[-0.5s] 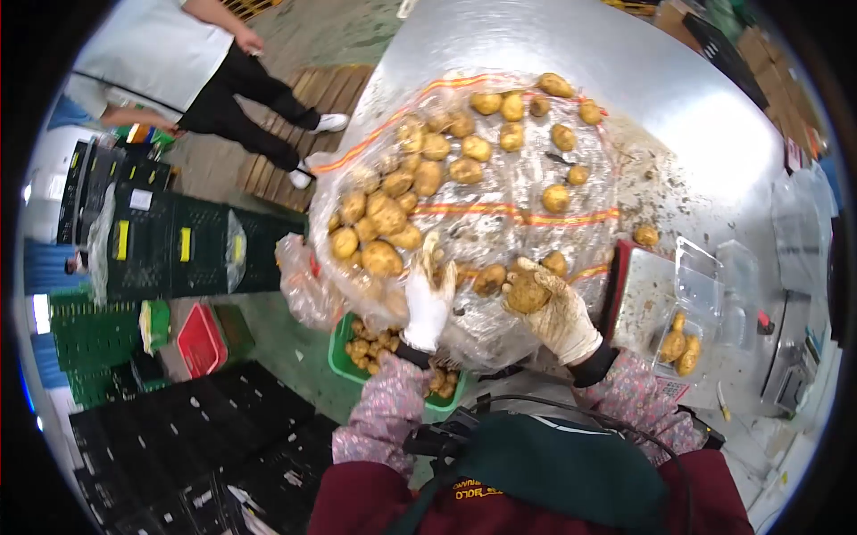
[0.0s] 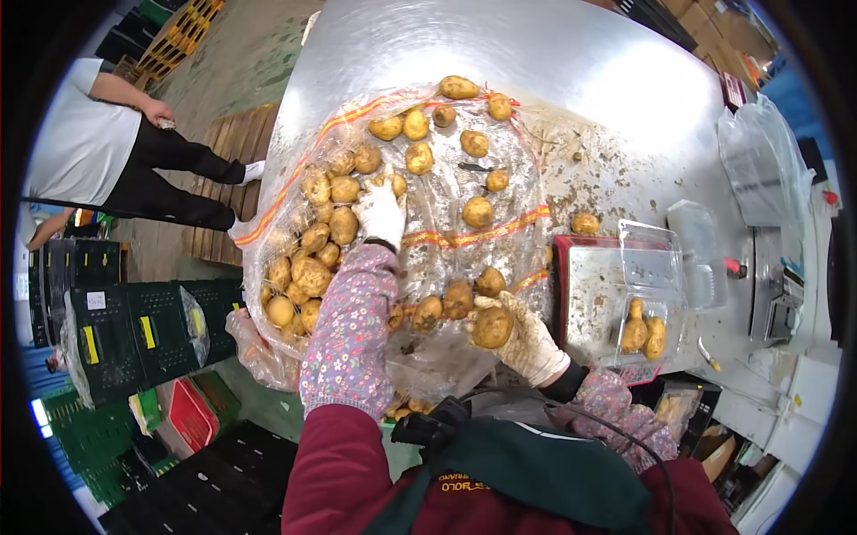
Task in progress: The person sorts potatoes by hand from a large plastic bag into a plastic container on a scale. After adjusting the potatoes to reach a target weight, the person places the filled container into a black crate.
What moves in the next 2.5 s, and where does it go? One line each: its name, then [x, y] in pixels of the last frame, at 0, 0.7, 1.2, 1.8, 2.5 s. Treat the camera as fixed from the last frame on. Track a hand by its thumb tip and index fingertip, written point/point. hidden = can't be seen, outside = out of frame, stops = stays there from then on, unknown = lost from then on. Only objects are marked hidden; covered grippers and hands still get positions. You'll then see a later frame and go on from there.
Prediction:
round brown potato: [491, 326] [407, 307] [423, 290] [449, 303] [690, 330]
oval yellow-brown potato: [391, 185] [370, 258] [387, 289] [419, 319] [687, 351]
left hand: [403, 198]/[386, 167] [354, 264]/[360, 234] [392, 277]/[382, 257] [435, 305]/[421, 283] [343, 147]/[326, 124]
right hand: [515, 295]/[484, 300] [391, 270]/[377, 273] [405, 308]/[397, 277] [421, 330]/[423, 286] [675, 347]/[676, 318]

